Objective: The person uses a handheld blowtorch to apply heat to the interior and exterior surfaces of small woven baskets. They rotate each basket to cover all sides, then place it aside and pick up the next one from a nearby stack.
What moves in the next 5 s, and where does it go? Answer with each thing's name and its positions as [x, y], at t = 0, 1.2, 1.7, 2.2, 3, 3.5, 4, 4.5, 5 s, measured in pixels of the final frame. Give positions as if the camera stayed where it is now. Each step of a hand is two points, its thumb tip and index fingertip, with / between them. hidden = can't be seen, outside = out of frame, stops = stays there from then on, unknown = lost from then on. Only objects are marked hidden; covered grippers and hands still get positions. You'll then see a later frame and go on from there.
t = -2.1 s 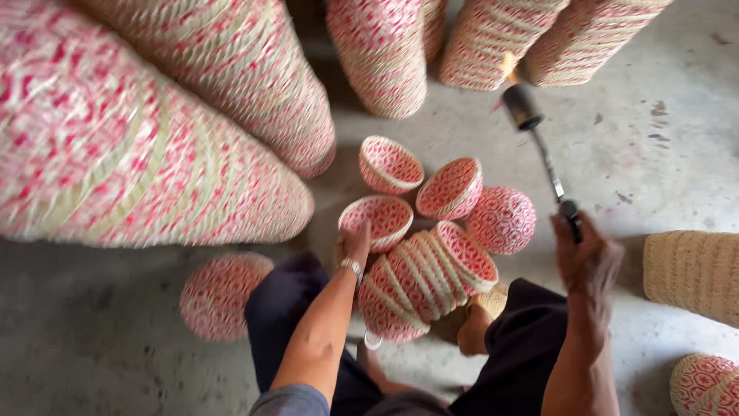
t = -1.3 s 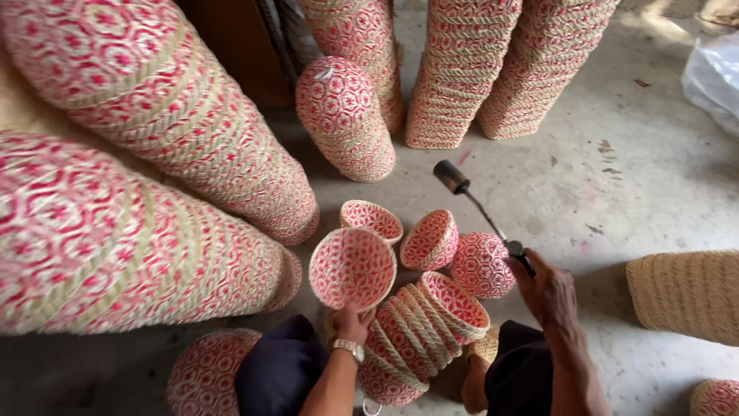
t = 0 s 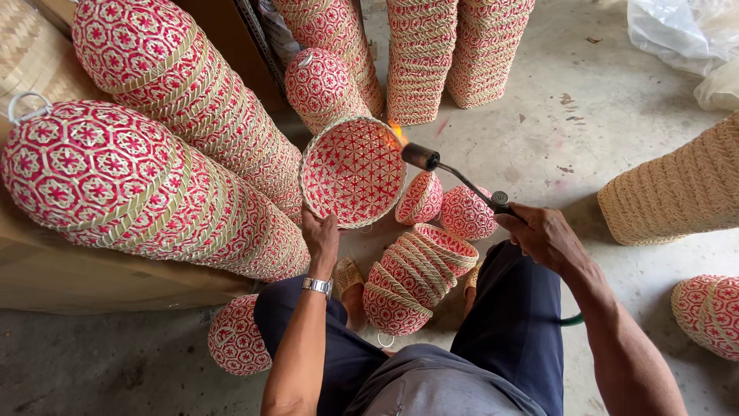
gas blowtorch: [464, 181] [433, 201] [458, 133] [456, 131] [418, 215] [407, 226] [392, 223] [421, 213] [419, 207]
small red-patterned woven basket: [352, 172] [372, 169] [380, 180] [425, 211] [380, 202] [341, 186] [332, 185] [323, 186] [357, 194]
left hand: [331, 218]/[312, 194] [353, 214]/[336, 194] [378, 233]/[364, 215] [377, 247]/[366, 222] [345, 231]/[344, 223] [331, 231]/[322, 226] [331, 233]/[317, 228] [319, 233]/[306, 227] [335, 234]/[332, 229]
right hand: [498, 217]/[505, 229] [465, 225]/[472, 223] [465, 196]/[483, 198] [475, 187]/[492, 181] [458, 232]/[460, 227] [446, 250]/[451, 243] [430, 251]/[434, 244] [462, 239]/[464, 234] [451, 234]/[454, 230]

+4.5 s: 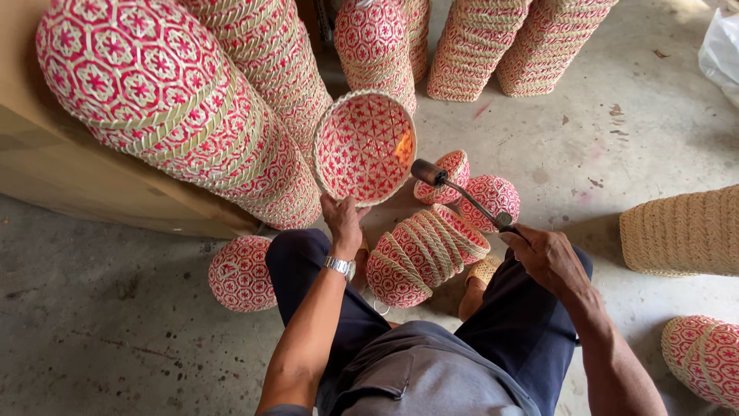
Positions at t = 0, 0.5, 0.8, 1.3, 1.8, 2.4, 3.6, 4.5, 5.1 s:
gas blowtorch: [468, 198] [466, 191] [455, 202] [509, 209] [509, 206] [507, 205] [528, 130] [483, 145] [506, 168]
small red-patterned woven basket: [365, 148] [398, 164] [415, 168] [382, 153] [374, 153] [384, 158] [354, 194] [378, 156] [370, 146]
left hand: [352, 195]/[338, 186] [368, 200]/[365, 194] [375, 195]/[375, 191] [331, 163]/[325, 172] [322, 144]/[315, 154] [353, 126]/[351, 115] [377, 212]/[355, 196] [344, 147]/[347, 158] [310, 156]/[325, 148]
right hand: [507, 233]/[507, 229] [495, 225]/[497, 222] [495, 240]/[496, 236] [550, 257]/[540, 276] [550, 252]/[545, 278] [552, 251]/[550, 282] [548, 161]/[552, 176] [524, 174]/[522, 178] [557, 211]/[562, 234]

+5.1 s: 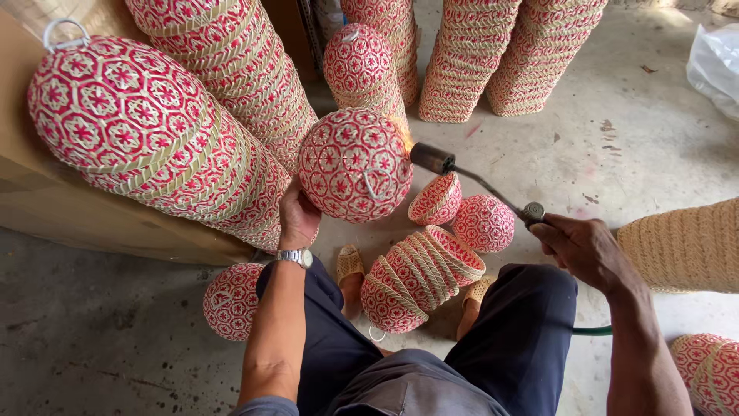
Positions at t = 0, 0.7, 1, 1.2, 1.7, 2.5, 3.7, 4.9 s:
gas blowtorch: [485, 185] [464, 230] [476, 219] [479, 215] [467, 192] [480, 212] [480, 215] [515, 156]
small red-patterned woven basket: [354, 164] [346, 155] [338, 156] [339, 159] [362, 188] [348, 154] [354, 177] [255, 211]
left hand: [296, 176]/[310, 167] [292, 179]/[306, 163] [283, 171]/[290, 159] [280, 169]/[292, 167] [320, 190]/[330, 197] [297, 181]/[308, 165] [303, 181]/[311, 176] [178, 257]/[185, 235]
right hand: [536, 228]/[542, 250] [517, 260]/[522, 279] [531, 256]/[534, 278] [530, 255]/[535, 280] [516, 235]/[518, 255] [529, 253]/[531, 274] [527, 245]/[528, 256] [557, 206]/[551, 221]

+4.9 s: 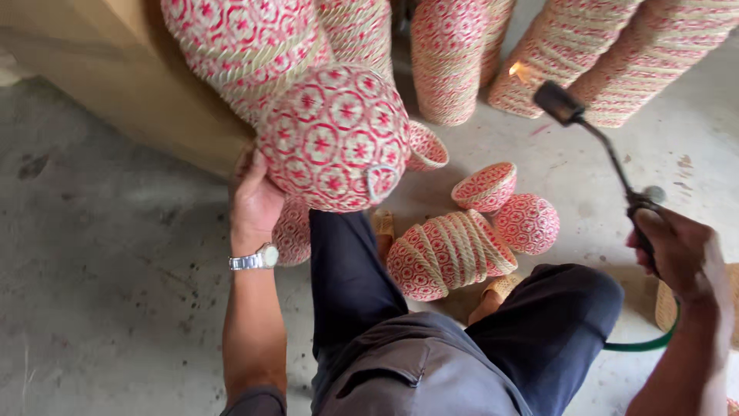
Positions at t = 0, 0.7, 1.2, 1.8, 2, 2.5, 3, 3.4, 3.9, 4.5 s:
gas blowtorch: [610, 153] [609, 141] [609, 134] [584, 129] [585, 122] [576, 120] [616, 117] [553, 193] [567, 195] [559, 170]
small red-patterned woven basket: [335, 138] [271, 215] [265, 223] stops
small red-patterned woven basket: [484, 187] [484, 187] [484, 187] [484, 187] [483, 170] [479, 175] [459, 138] [445, 98] [445, 111] [469, 148]
left hand: [257, 158]/[266, 141] [265, 225]/[233, 234] [281, 211]/[243, 201] [456, 176]/[450, 173] [465, 174]/[464, 192] [474, 201]/[480, 203] [453, 184]/[457, 178] [430, 151]/[424, 134] [410, 151]/[401, 132] [416, 163]/[416, 147]

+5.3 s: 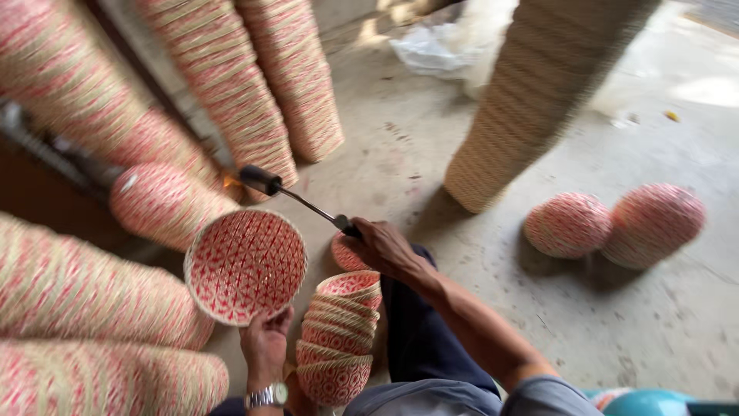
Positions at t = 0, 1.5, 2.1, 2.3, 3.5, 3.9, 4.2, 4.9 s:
gas blowtorch: [306, 205] [316, 209] [329, 197] [280, 269] [308, 257] [288, 281] [340, 261] [326, 247]
small red-patterned woven basket: [246, 267] [306, 292] [246, 266] [252, 261] [211, 280] [249, 275] [226, 280] [251, 291]
left hand: [265, 312]/[256, 298] [282, 306]/[271, 290] [253, 315]/[249, 303] [253, 313]/[248, 302] [235, 329]/[221, 327] [258, 325]/[245, 320] [224, 328]/[218, 322] [223, 333]/[227, 337]
right hand: [341, 242]/[355, 237] [351, 248]/[359, 235] [369, 235]/[371, 227] [322, 283]/[320, 270] [354, 280]/[352, 268] [332, 288]/[336, 276] [376, 275]/[385, 277] [365, 262]/[379, 270]

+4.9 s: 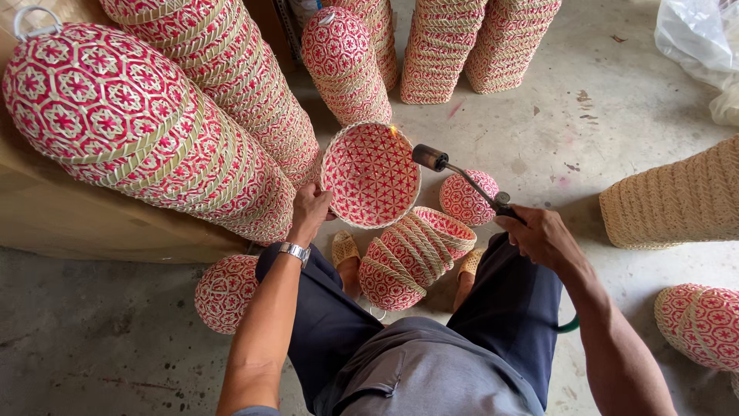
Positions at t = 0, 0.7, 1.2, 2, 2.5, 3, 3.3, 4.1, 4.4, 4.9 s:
gas blowtorch: [469, 180] [452, 194] [486, 161] [453, 142] [463, 182] [480, 173] [473, 185] [457, 167] [448, 170] [446, 212]
small red-patterned woven basket: [369, 174] [385, 176] [392, 199] [420, 221] [360, 187] [337, 162] [337, 154] [347, 182] [351, 168] [339, 161]
left hand: [329, 193]/[330, 198] [346, 195]/[347, 198] [347, 208]/[346, 214] [457, 280]/[453, 261] [320, 183]/[327, 192] [277, 178]/[292, 162] [282, 176]/[294, 161] [308, 172]/[311, 189] [312, 174]/[322, 179] [292, 175]/[303, 163]
right hand: [498, 218]/[504, 234] [470, 231]/[475, 224] [496, 209]/[506, 214] [464, 193]/[482, 197] [518, 214]/[528, 236] [523, 214]/[535, 240] [513, 227]/[521, 248] [500, 203]/[509, 222] [491, 211]/[493, 214] [494, 237]/[498, 243]

